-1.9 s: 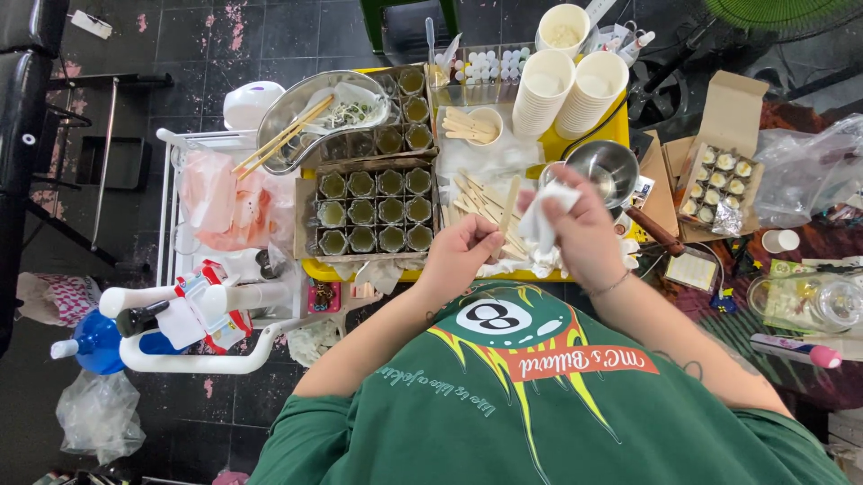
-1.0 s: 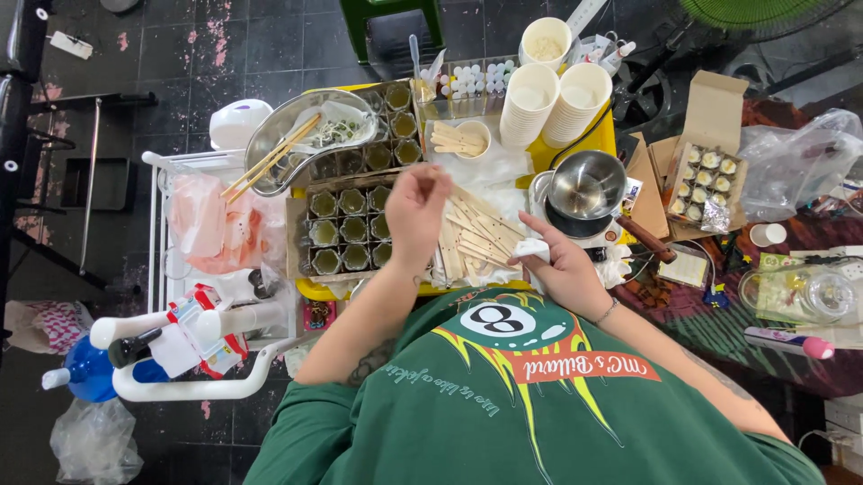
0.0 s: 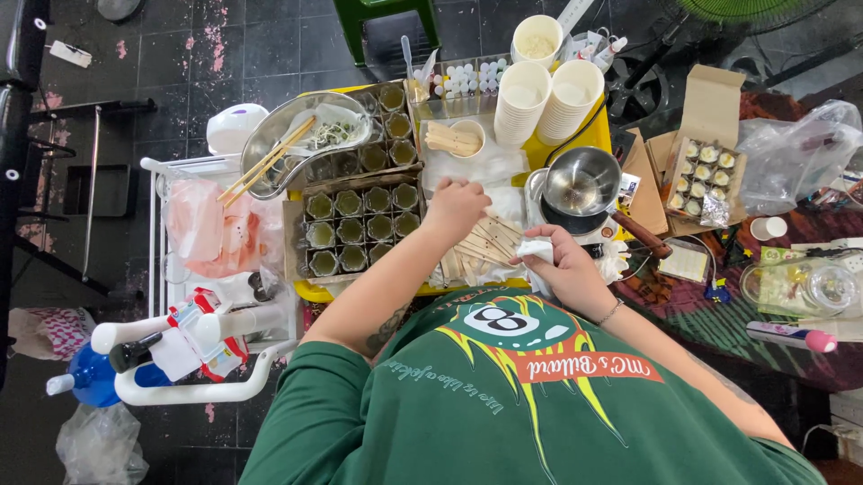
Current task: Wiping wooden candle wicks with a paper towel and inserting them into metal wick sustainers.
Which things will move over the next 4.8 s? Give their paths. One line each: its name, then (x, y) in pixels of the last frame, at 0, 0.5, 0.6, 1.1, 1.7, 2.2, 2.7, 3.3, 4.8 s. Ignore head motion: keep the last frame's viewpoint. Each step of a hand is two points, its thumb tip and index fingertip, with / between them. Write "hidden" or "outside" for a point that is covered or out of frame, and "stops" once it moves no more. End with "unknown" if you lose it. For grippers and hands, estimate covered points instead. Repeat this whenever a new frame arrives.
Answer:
white paper towel: (534, 251) (535, 256) (536, 256) (519, 238) (530, 229) (535, 229) (508, 256) (520, 278) (510, 248)
flat wooden stick: hidden hidden hidden (491, 213) (509, 233) (506, 241) (504, 218) (483, 247) (483, 253)
left hand: (479, 213)/(483, 208) (463, 217)/(466, 206) (466, 216)/(466, 209) (475, 231)/(475, 227) (498, 258)/(496, 256) (489, 269)/(490, 265) (488, 260)/(491, 250) (469, 226)/(475, 224) (487, 227)/(491, 218)
right hand: (527, 259)/(525, 238) (527, 262)/(523, 242) (527, 261)/(525, 242) (521, 230)/(516, 221) (527, 212)/(519, 214) (535, 205)/(527, 203) (497, 243)/(492, 248) (498, 268)/(506, 286) (492, 257)/(489, 250)

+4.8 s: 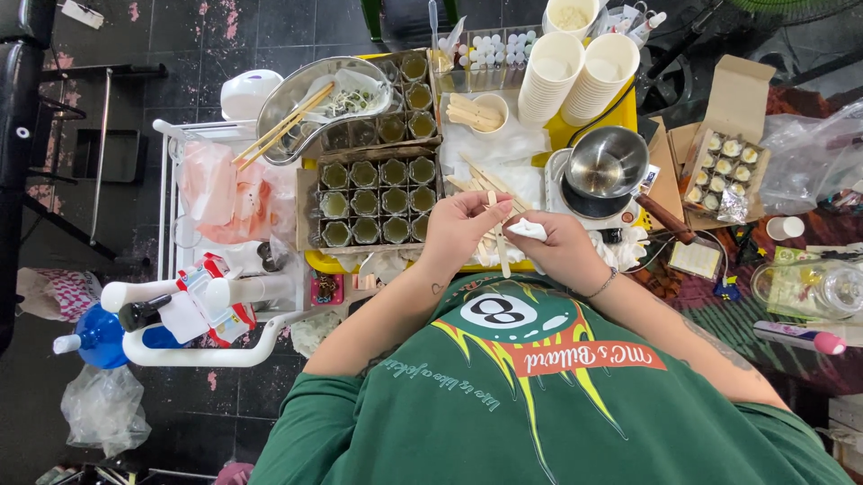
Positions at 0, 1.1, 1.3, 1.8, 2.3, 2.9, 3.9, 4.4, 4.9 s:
white paper towel: (527, 230) (524, 228) (529, 229) (563, 238) (562, 238) (552, 236) (535, 233) (540, 233) (521, 229)
flat wooden stick: (499, 234) (495, 235) (493, 209) (463, 113) hidden hidden hidden hidden hidden
left hand: (505, 208)/(509, 199) (504, 209)/(508, 201) (503, 204)/(506, 196) (467, 102)/(459, 103) (482, 125)/(477, 114) (482, 200)/(487, 200) (520, 240)/(521, 244) (518, 248)/(523, 251) (504, 225)/(508, 223)
right hand: (508, 239)/(505, 232) (508, 237)/(503, 230) (506, 243)/(509, 233) (544, 245)/(537, 240) (546, 242)/(539, 236) (535, 240)/(529, 238) (525, 213)/(525, 196) (531, 218)/(527, 187) (512, 216)/(510, 179)

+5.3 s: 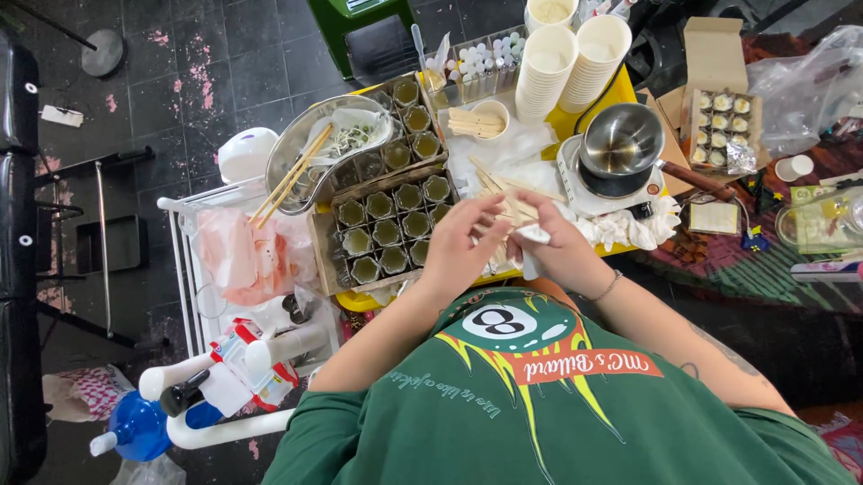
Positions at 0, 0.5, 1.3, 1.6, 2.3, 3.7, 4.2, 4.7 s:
white paper towel: (531, 240) (548, 239) (564, 233) (564, 240) (563, 239) (554, 226) (567, 216) (552, 238)
flat wooden stick: (514, 212) (464, 146) (497, 139) stops
flat wooden stick: hidden hidden hidden hidden hidden (517, 215) (561, 205) (524, 235)
left hand: (503, 223)/(498, 206) (439, 148)/(436, 143) (477, 173)/(481, 172) (466, 192)/(471, 182) (486, 204)/(502, 197) (497, 225)/(498, 220) (523, 223)/(507, 207) (527, 219)/(527, 202)
right hand: (515, 239)/(512, 195) (533, 250)/(524, 205) (553, 236)/(543, 222) (565, 256)/(554, 228) (561, 245)/(543, 230) (540, 234)/(527, 212) (546, 215)/(529, 222) (531, 243)/(518, 242)

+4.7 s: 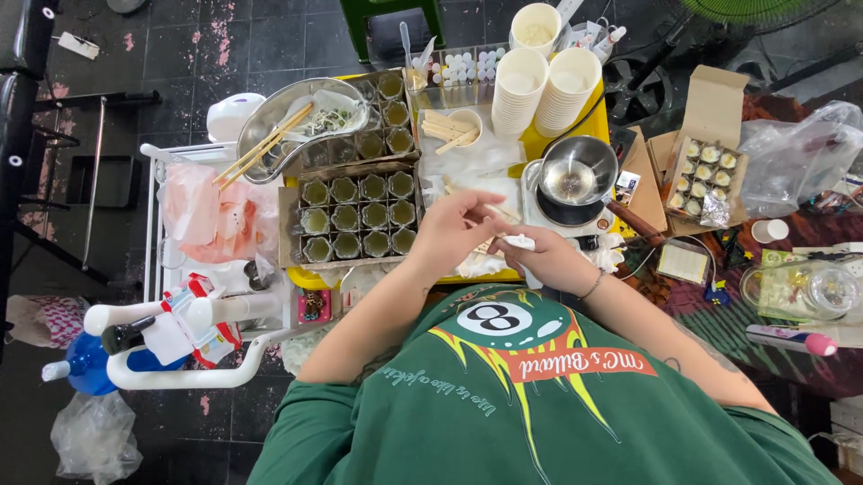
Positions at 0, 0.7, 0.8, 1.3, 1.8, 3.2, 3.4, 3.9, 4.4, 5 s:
white paper towel: (520, 245) (525, 249) (520, 248) (528, 241) (546, 232) (504, 217) (500, 214) (524, 217) stops
flat wooden stick: (494, 237) (504, 244) (502, 235) (441, 151) hidden hidden hidden hidden hidden hidden
left hand: (499, 221)/(502, 205) (494, 222)/(492, 223) (500, 217)/(497, 216) (431, 147)/(428, 147) (461, 120)/(452, 117) (487, 222)/(491, 225) (485, 218)/(489, 217) (494, 231)/(502, 216) (487, 209)/(485, 195) (489, 227)/(483, 215)
right hand: (500, 246)/(488, 244) (536, 211)/(497, 227) (535, 214)/(491, 245) (511, 244)/(507, 240) (526, 236)/(525, 233) (524, 240)/(529, 232) (510, 255)/(520, 228) (525, 235)/(511, 192) (521, 238)/(516, 212) (545, 210)/(521, 205)

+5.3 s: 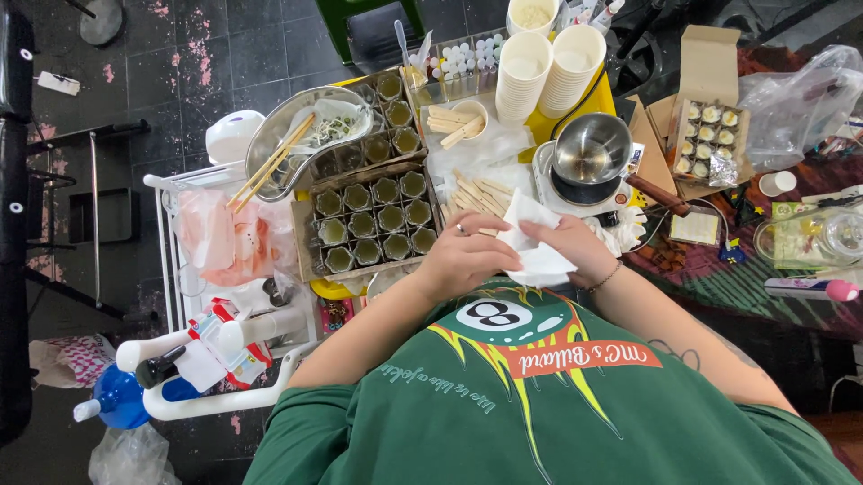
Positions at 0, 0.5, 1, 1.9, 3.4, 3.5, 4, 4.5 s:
white paper towel: (534, 242) (528, 255) (522, 243) (516, 226) (570, 219) (571, 219) (566, 223) (540, 216)
left hand: (505, 270)/(513, 265) (506, 268)/(519, 259) (502, 231)/(500, 221) (503, 220)/(484, 190) (491, 219)/(488, 210) (491, 216)/(491, 205) (471, 217)/(470, 214) (504, 225)/(506, 225)
right hand: (527, 227)/(519, 229) (520, 232)/(506, 226) (511, 250)/(496, 218) (515, 238)/(503, 211) (575, 209)/(565, 182) (573, 209)/(563, 184) (567, 212)/(556, 188) (540, 206)/(528, 180)

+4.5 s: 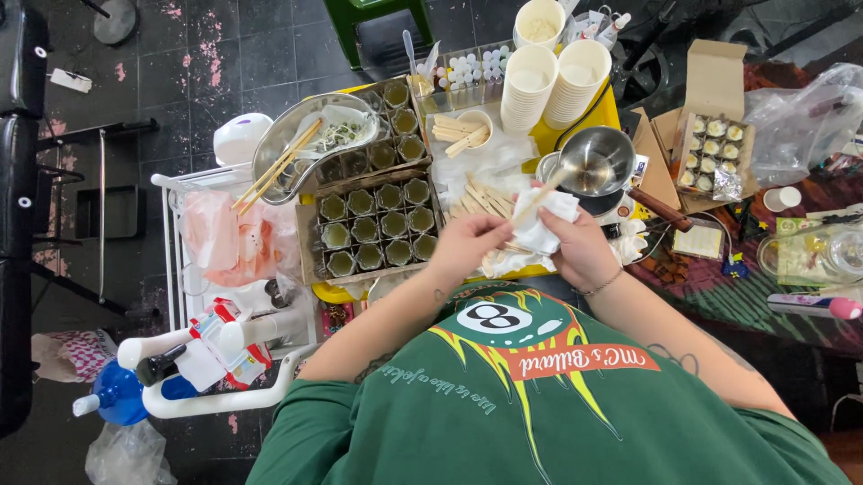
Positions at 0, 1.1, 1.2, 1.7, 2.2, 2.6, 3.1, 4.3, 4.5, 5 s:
white paper towel: (542, 221) (599, 208) (607, 192) (542, 221) (524, 228) (522, 237) (541, 242) (557, 249) (555, 244) (524, 223)
flat wooden stick: (538, 198) (551, 239) (546, 230) (550, 195) (519, 219) (515, 226) (460, 129) hidden hidden hidden
left hand: (507, 230)/(509, 229) (521, 263)/(518, 268) (514, 261)/(514, 266) (523, 240)/(516, 243) (513, 226)/(511, 218) (515, 230)/(511, 225) (452, 132)/(442, 131) (485, 203)/(488, 200) (492, 202)/(491, 197) (503, 229)/(506, 221)
right hand: (543, 211)/(531, 185) (640, 145)/(625, 183) (666, 138)/(635, 170) (583, 177)/(536, 188) (542, 203)/(506, 212) (531, 222)/(507, 220) (546, 230)/(525, 229) (570, 217)/(539, 225) (580, 203)/(545, 211) (558, 184)/(522, 184)

